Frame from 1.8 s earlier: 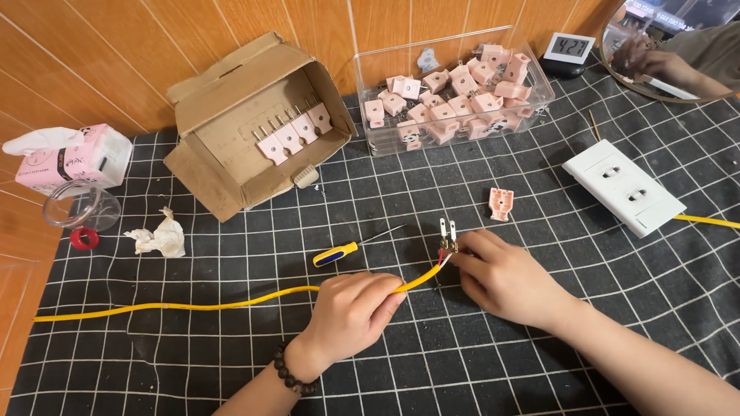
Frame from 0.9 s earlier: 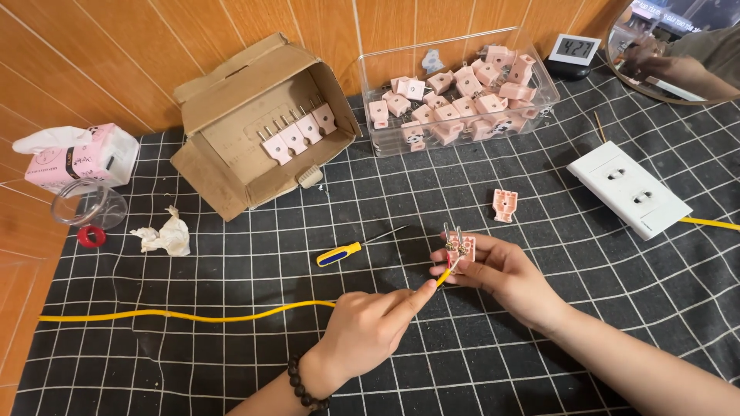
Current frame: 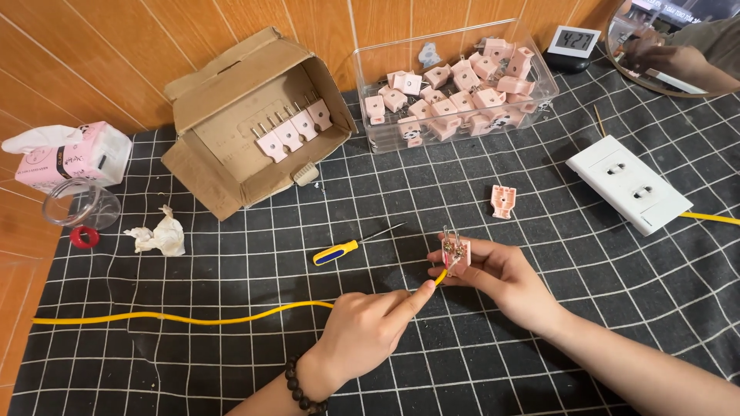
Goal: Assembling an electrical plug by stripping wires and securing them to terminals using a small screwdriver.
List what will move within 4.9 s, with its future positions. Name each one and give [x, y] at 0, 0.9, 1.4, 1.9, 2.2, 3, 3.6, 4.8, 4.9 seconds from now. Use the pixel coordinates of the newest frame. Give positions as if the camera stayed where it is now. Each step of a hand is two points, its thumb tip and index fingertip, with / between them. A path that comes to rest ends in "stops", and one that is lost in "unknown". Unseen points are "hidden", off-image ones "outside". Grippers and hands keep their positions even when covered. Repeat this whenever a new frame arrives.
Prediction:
yellow cable with plug prongs: [245, 319] [243, 333] [244, 333] [245, 325] [245, 326] [242, 343] [240, 344] [236, 337] [236, 337]
pink plug shell half: [457, 254] [458, 266] [460, 268] [456, 282] [453, 282] [438, 300] hidden [443, 281] [444, 281]
pink plug shell half: [503, 201] [503, 201] [503, 201] [503, 201] [503, 201] [503, 201] [503, 201] [383, 257] [383, 257]
left hand: [403, 300]/[430, 284] [418, 319]/[445, 295] [429, 323]/[450, 292] [439, 317]/[436, 330] [442, 315]/[429, 332] [429, 297]/[431, 285] [457, 271]/[462, 254] [378, 278]/[388, 261] [377, 277]/[388, 260]
right hand: [453, 264]/[433, 242] [459, 257]/[433, 250] [460, 264]/[437, 253] [453, 287]/[432, 273] [453, 284]/[432, 274] [426, 307]/[422, 329] [436, 288]/[436, 300] [436, 269]/[417, 279] [438, 269]/[419, 279]

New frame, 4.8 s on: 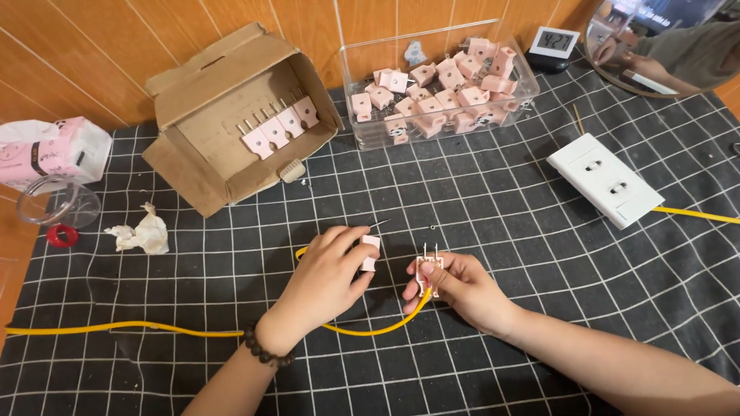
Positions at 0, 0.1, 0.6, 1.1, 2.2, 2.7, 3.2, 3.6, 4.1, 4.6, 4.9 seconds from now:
pink plug shell half: [370, 252] [370, 252] [365, 249] [365, 249] [368, 256] [365, 248] [362, 235] [370, 239] [425, 266] stops
left hand: [365, 273]/[375, 256] [364, 273]/[375, 255] [407, 287]/[398, 278] [438, 303]/[433, 316] [363, 274]/[375, 241] [366, 269]/[361, 241] [362, 251]/[362, 223] [370, 258]/[373, 238] [420, 292]/[424, 263] [427, 291]/[437, 267] [419, 289]/[432, 265]
right hand: [422, 263]/[404, 273] [423, 263]/[405, 273] [429, 260]/[411, 260] [439, 276]/[417, 269] [429, 268]/[412, 272] [425, 271]/[409, 277] [423, 272]/[408, 278] [424, 272]/[408, 278] [423, 278]/[409, 288] [424, 277]/[417, 285] [427, 284]/[413, 272]

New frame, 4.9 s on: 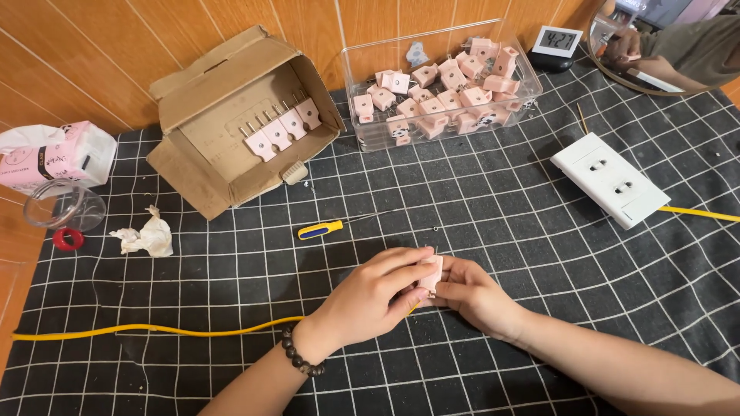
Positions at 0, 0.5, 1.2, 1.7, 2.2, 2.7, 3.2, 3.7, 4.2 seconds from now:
pink plug shell half: [432, 287] [434, 287] [428, 407] [426, 413] [429, 357] [432, 274] [433, 276] [428, 281] [425, 285]
pink plug shell half: [431, 274] [436, 281] [427, 402] [427, 407] [430, 352] [434, 271] [434, 274] [428, 279] [426, 282]
small metal screw: hidden hidden [423, 280] [421, 276] [418, 271] [416, 265] hidden hidden hidden
left hand: [423, 292]/[436, 267] [428, 304]/[444, 273] [415, 275]/[424, 259] [408, 294]/[407, 294] [371, 291]/[384, 294] [411, 270]/[419, 258] [426, 287]/[428, 281] [432, 293]/[432, 266] [426, 293]/[426, 280]
right hand: [432, 286]/[417, 274] [420, 287]/[410, 283] [439, 398]/[400, 390] [428, 401]/[396, 395] [419, 375]/[400, 346] [420, 288]/[407, 271] [418, 294]/[407, 267] [415, 300]/[405, 272] [414, 305]/[407, 258]

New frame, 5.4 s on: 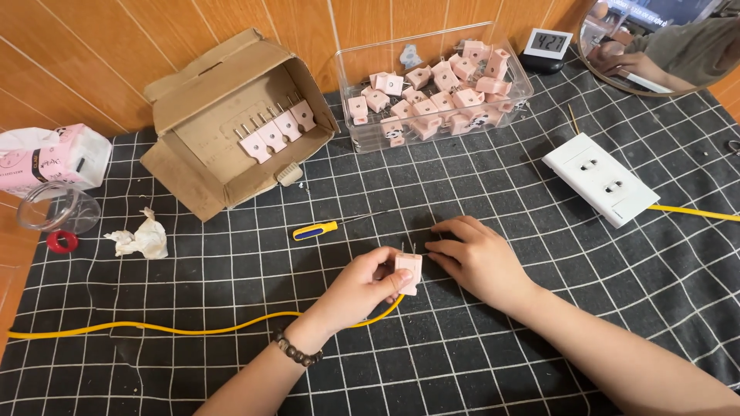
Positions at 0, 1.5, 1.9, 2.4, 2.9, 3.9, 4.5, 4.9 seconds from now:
yellow cable with plug prongs: [221, 330] [224, 324] [254, 310] [226, 311] stops
pink plug shell half: [408, 275] [431, 256] [438, 239] [432, 238] stops
pink plug shell half: [408, 273] [431, 255] [438, 237] [432, 236] stops
yellow and blue screwdriver: [324, 228] [324, 228] [335, 228] [363, 250] [393, 268] hidden hidden [395, 273]
left hand: [409, 275]/[411, 266] [381, 248]/[374, 225] [309, 244]/[319, 221] [358, 270]/[348, 247] [382, 279]/[369, 273] [442, 282]/[424, 296] [415, 294]/[423, 298] [444, 282]/[425, 305]
right hand: [434, 254]/[433, 249] [419, 276]/[425, 267] [432, 245]/[431, 246] [428, 249]/[426, 245] stops

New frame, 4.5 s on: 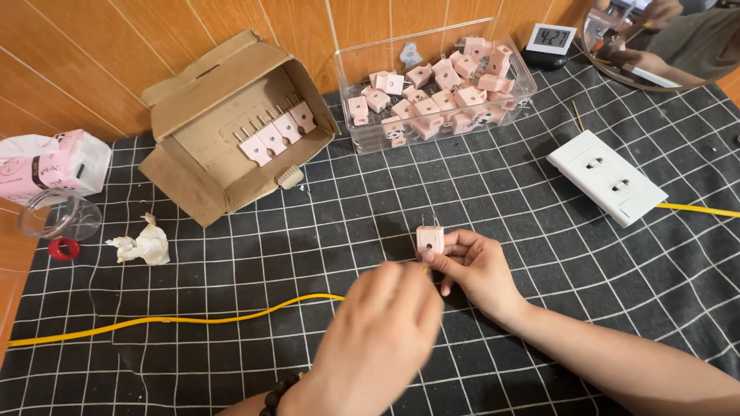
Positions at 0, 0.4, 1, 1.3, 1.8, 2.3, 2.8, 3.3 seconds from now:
pink plug shell half: [430, 243] [431, 243] [430, 242] [429, 244] [428, 243] [428, 244] [446, 232] [441, 237]
yellow and blue screwdriver: hidden [401, 292] [408, 275] [410, 267] [419, 269] [415, 266] [408, 266] [355, 208]
left hand: [415, 299]/[423, 302] [444, 286]/[425, 310] [422, 289]/[419, 294] [389, 285]/[394, 274] [435, 290]/[425, 312] [419, 292]/[414, 297] [416, 278]/[399, 270] [337, 212]/[353, 198]
right hand: [427, 256]/[428, 252] [428, 256]/[427, 251] [427, 256]/[427, 250] [426, 259]/[427, 252] [426, 258]/[429, 252] [426, 257]/[430, 253] [436, 249]/[440, 239] [430, 252]/[437, 238]

